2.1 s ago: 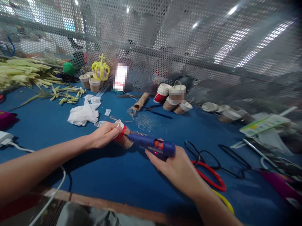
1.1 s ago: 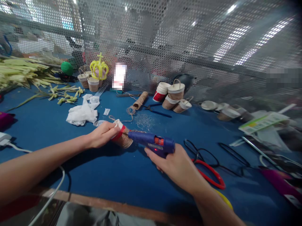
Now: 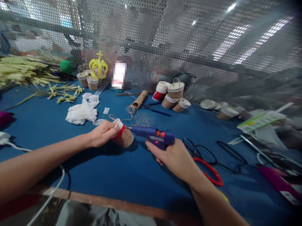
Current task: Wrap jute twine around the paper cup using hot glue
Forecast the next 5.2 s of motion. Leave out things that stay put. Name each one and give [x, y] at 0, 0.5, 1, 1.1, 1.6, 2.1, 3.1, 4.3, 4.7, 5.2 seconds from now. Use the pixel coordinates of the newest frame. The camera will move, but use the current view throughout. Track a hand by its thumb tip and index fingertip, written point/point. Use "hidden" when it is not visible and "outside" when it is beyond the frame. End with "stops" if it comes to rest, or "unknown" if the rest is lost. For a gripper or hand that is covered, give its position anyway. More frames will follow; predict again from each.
red paper cup wrapped in twine: [123, 134] [121, 133] [121, 133] [123, 134] [123, 134] [123, 135] [125, 139] [129, 143] [127, 138] [126, 131]
blue hot glue gun: [154, 136] [152, 140] [152, 141] [155, 138] [158, 128] [160, 120] hidden [165, 125] stops
jute twine strand: [121, 119] [121, 119] [121, 119] [121, 119] [121, 119] [121, 119] [132, 127] [133, 124] [131, 120] [129, 116]
left hand: [132, 129]/[124, 138] [132, 127]/[132, 137] [133, 126]/[133, 138] [132, 126]/[128, 138] [132, 129]/[124, 139] [133, 131]/[124, 139] [138, 126]/[133, 138] [136, 135]/[126, 146] [136, 130]/[131, 141] [137, 135]/[140, 134]
right hand: [158, 143]/[168, 155] [156, 148]/[166, 157] [157, 148]/[164, 155] [158, 145]/[167, 155] [163, 136]/[169, 145] [172, 123]/[177, 130] [147, 119]/[148, 123] [143, 126]/[145, 131] [150, 120]/[146, 125] [140, 137]/[142, 126]

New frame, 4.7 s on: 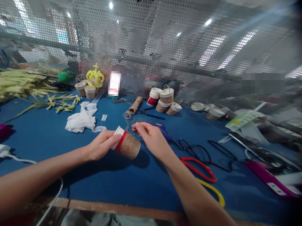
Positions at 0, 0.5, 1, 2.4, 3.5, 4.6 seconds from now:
red paper cup wrapped in twine: [126, 143] [124, 137] [125, 137] [123, 146] [122, 143] [123, 142]
blue hot glue gun: [161, 129] [161, 129] [161, 129] [161, 129] [157, 120] [152, 146]
left hand: [134, 135]/[130, 146] [135, 140]/[138, 139] [131, 127]/[130, 134] [137, 137]/[135, 146] [134, 134]/[130, 145] [134, 132]/[131, 143]
right hand: [147, 125]/[143, 130] [138, 142]/[139, 132] [138, 146]/[141, 131] [143, 140]/[145, 135] [165, 130]/[170, 136] [154, 152]/[160, 158]

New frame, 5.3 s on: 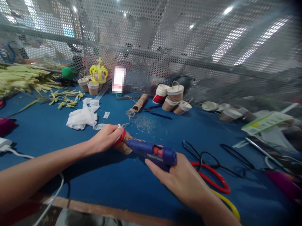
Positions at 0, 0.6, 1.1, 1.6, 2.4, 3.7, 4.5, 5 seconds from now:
blue hot glue gun: [153, 153] [157, 146] [157, 147] [152, 154] [158, 144] [154, 151] [157, 146] [156, 143]
left hand: [137, 130]/[140, 142] [136, 132]/[130, 144] [136, 132]/[131, 145] [136, 130]/[139, 143] [135, 135]/[128, 147] [137, 131]/[136, 143] [135, 133]/[129, 146] [134, 135]/[127, 146]
right hand: [159, 159]/[162, 164] [160, 154]/[167, 162] [160, 156]/[166, 163] [158, 161]/[165, 168] [161, 154]/[175, 171] [159, 158]/[167, 166] [161, 155]/[174, 171] [160, 152]/[174, 169]

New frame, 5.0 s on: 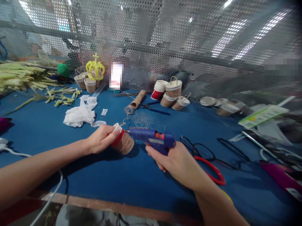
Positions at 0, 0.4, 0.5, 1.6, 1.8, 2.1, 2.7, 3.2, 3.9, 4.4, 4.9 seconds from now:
red paper cup wrapped in twine: [122, 140] [121, 138] [121, 138] [121, 135] [121, 134] [121, 136] [124, 141] [124, 147] [125, 152] stops
blue hot glue gun: [154, 139] [148, 149] [148, 149] [164, 120] [166, 114] [159, 115] [160, 122] stops
jute twine strand: [126, 119] [126, 119] [126, 119] [126, 119] [126, 119] [126, 119] [124, 121] [132, 129] [132, 131] stops
left hand: [132, 132]/[126, 143] [133, 127]/[135, 139] [133, 127]/[135, 139] [130, 127]/[124, 138] [130, 126]/[125, 137] [131, 128]/[125, 140] [134, 137]/[126, 148] [138, 130]/[134, 144] [138, 134]/[133, 148] [136, 136]/[129, 150] [135, 138]/[126, 152]
right hand: [158, 147]/[172, 163] [155, 156]/[162, 163] [154, 156]/[162, 164] [170, 128]/[173, 135] [172, 120]/[175, 127] [172, 120]/[172, 120] [136, 124]/[133, 136] [148, 122]/[147, 126] [147, 123]/[146, 128] [144, 126]/[143, 132] [140, 129]/[142, 136]

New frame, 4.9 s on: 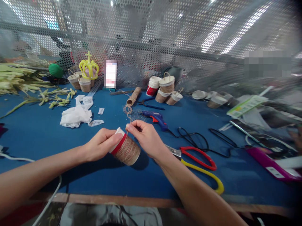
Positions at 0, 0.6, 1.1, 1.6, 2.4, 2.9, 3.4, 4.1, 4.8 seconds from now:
red paper cup wrapped in twine: [125, 148] [125, 147] [120, 133] [121, 127] [118, 130] [119, 135] [124, 146] [124, 142] [122, 134]
blue hot glue gun: [157, 118] [157, 118] [157, 118] [157, 118] [157, 118] [157, 118] [157, 118] [154, 117] [156, 128]
jute twine strand: [128, 127] [127, 125] [125, 114] [125, 114] [125, 114] [123, 117] [118, 123] [120, 114] [120, 114]
left hand: [134, 135]/[125, 149] [134, 138]/[124, 151] [129, 120]/[132, 130] [132, 133]/[135, 126] [131, 125]/[132, 126] [132, 125]/[131, 132] [138, 136]/[135, 142] [135, 129]/[136, 140] [134, 127]/[133, 135]
right hand: [138, 126]/[140, 132] [136, 128]/[138, 136] [133, 131]/[134, 125] [133, 131]/[136, 120] [133, 140]/[132, 124] [136, 128]/[135, 123] [141, 120]/[128, 122] [166, 121]/[168, 119] [159, 136]/[160, 139]

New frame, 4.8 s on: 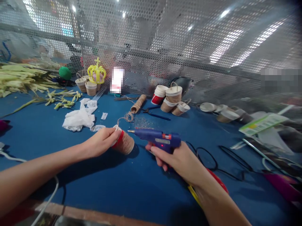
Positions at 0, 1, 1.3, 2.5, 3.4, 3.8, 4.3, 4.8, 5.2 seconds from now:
blue hot glue gun: [159, 139] [154, 155] [156, 153] [154, 156] [157, 150] [157, 151] [151, 159] [154, 156] [157, 148]
left hand: [135, 135]/[134, 144] [137, 132]/[143, 141] [136, 132]/[143, 140] [136, 131]/[143, 141] [134, 134]/[134, 146] [134, 134]/[137, 144] [136, 132]/[143, 141] [135, 132]/[141, 142] [133, 134]/[133, 146]
right hand: [162, 148]/[162, 151] [156, 159]/[162, 166] [157, 158]/[163, 164] [157, 159]/[161, 166] [160, 156]/[168, 167] [159, 157]/[167, 167] [156, 161]/[160, 169] [157, 160]/[161, 167] [159, 153]/[167, 164]

